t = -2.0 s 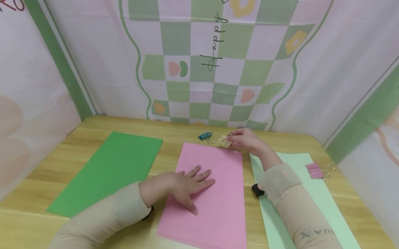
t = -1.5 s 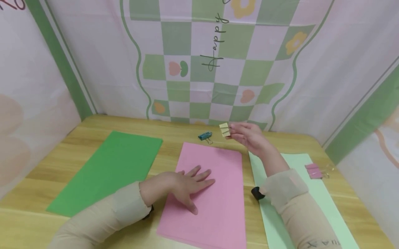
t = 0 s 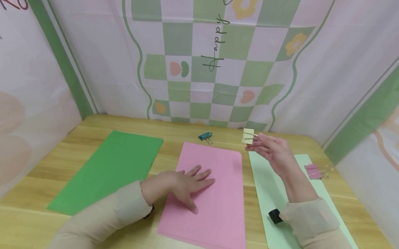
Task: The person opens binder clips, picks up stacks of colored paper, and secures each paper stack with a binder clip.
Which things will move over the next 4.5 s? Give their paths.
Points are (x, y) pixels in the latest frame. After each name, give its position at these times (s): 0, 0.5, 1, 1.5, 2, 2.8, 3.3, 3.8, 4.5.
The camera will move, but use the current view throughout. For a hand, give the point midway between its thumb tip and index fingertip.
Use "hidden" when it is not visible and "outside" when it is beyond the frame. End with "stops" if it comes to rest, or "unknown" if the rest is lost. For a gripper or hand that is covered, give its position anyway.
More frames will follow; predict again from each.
yellow binder clip: (248, 136) (255, 139) (260, 139) (264, 138) (262, 138) (260, 138) (260, 138) (257, 140) (253, 145)
right hand: (264, 137) (271, 140) (277, 141) (281, 141) (279, 141) (277, 142) (277, 142) (273, 143) (271, 147)

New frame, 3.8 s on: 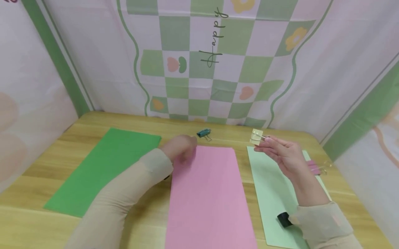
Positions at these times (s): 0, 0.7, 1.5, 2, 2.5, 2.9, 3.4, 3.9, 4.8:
yellow binder clip: (256, 137) (253, 142) (255, 145) (253, 148) (250, 150) (247, 151) (247, 152) (244, 153) (238, 153)
pink paper stack: (208, 196) (208, 196) (207, 192) (206, 189) stops
left hand: (196, 148) (192, 152) (191, 146) (188, 139) (194, 137) stops
right hand: (273, 140) (270, 144) (273, 147) (269, 150) (265, 151) (262, 152) (262, 152) (260, 152) (256, 151)

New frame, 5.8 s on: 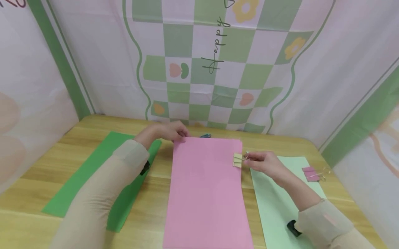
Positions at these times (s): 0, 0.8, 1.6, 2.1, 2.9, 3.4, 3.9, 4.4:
left hand: (196, 140) (197, 144) (194, 145) (190, 145) (182, 140) (171, 137) (157, 137) (149, 145)
right hand: (252, 159) (250, 165) (250, 164) (251, 163) (255, 151) (244, 140) (233, 138) (226, 137)

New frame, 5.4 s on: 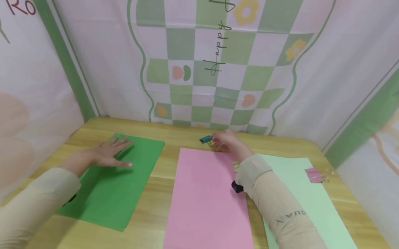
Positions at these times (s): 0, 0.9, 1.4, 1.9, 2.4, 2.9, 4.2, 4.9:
blue binder clip: (206, 139) (205, 139) (207, 140) (211, 142) (212, 144) (212, 142) (213, 139) (217, 136)
right hand: (221, 138) (219, 139) (220, 140) (225, 141) (229, 138) (225, 139) (226, 140) (230, 139)

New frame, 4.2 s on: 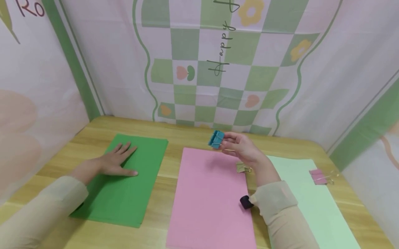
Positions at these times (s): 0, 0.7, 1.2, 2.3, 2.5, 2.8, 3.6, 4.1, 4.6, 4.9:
blue binder clip: (216, 139) (221, 137) (222, 136) (224, 135) (224, 135) stops
dark green paper stack: (122, 178) (123, 179) (122, 179) (122, 181) (121, 181) (124, 180) (125, 187) (126, 188) (127, 187) (128, 185)
left hand: (145, 159) (147, 157) (147, 142) (139, 145) (139, 146) (140, 145) (137, 144) (135, 141) (135, 138) (138, 134)
right hand: (229, 140) (234, 140) (237, 139) (237, 137) (238, 138) (239, 138) (238, 139) stops

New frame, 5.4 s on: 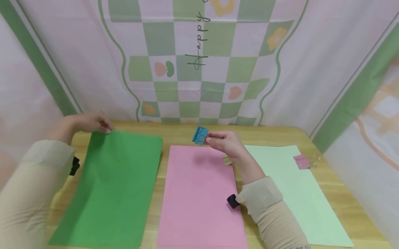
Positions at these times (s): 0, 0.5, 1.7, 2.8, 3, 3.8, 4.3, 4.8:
blue binder clip: (200, 136) (191, 145) (177, 149) (163, 149) (163, 149) (161, 148) (158, 151) (156, 151)
dark green paper stack: (115, 185) (121, 174) (127, 176) (127, 177) (127, 177) (125, 177) (121, 180) (120, 181)
left hand: (120, 131) (120, 121) (124, 120) (123, 121) (122, 122) (120, 124) (119, 125) (117, 126)
right hand: (216, 137) (205, 146) (192, 148) (178, 147) (178, 148) (174, 147) (171, 149) (171, 148)

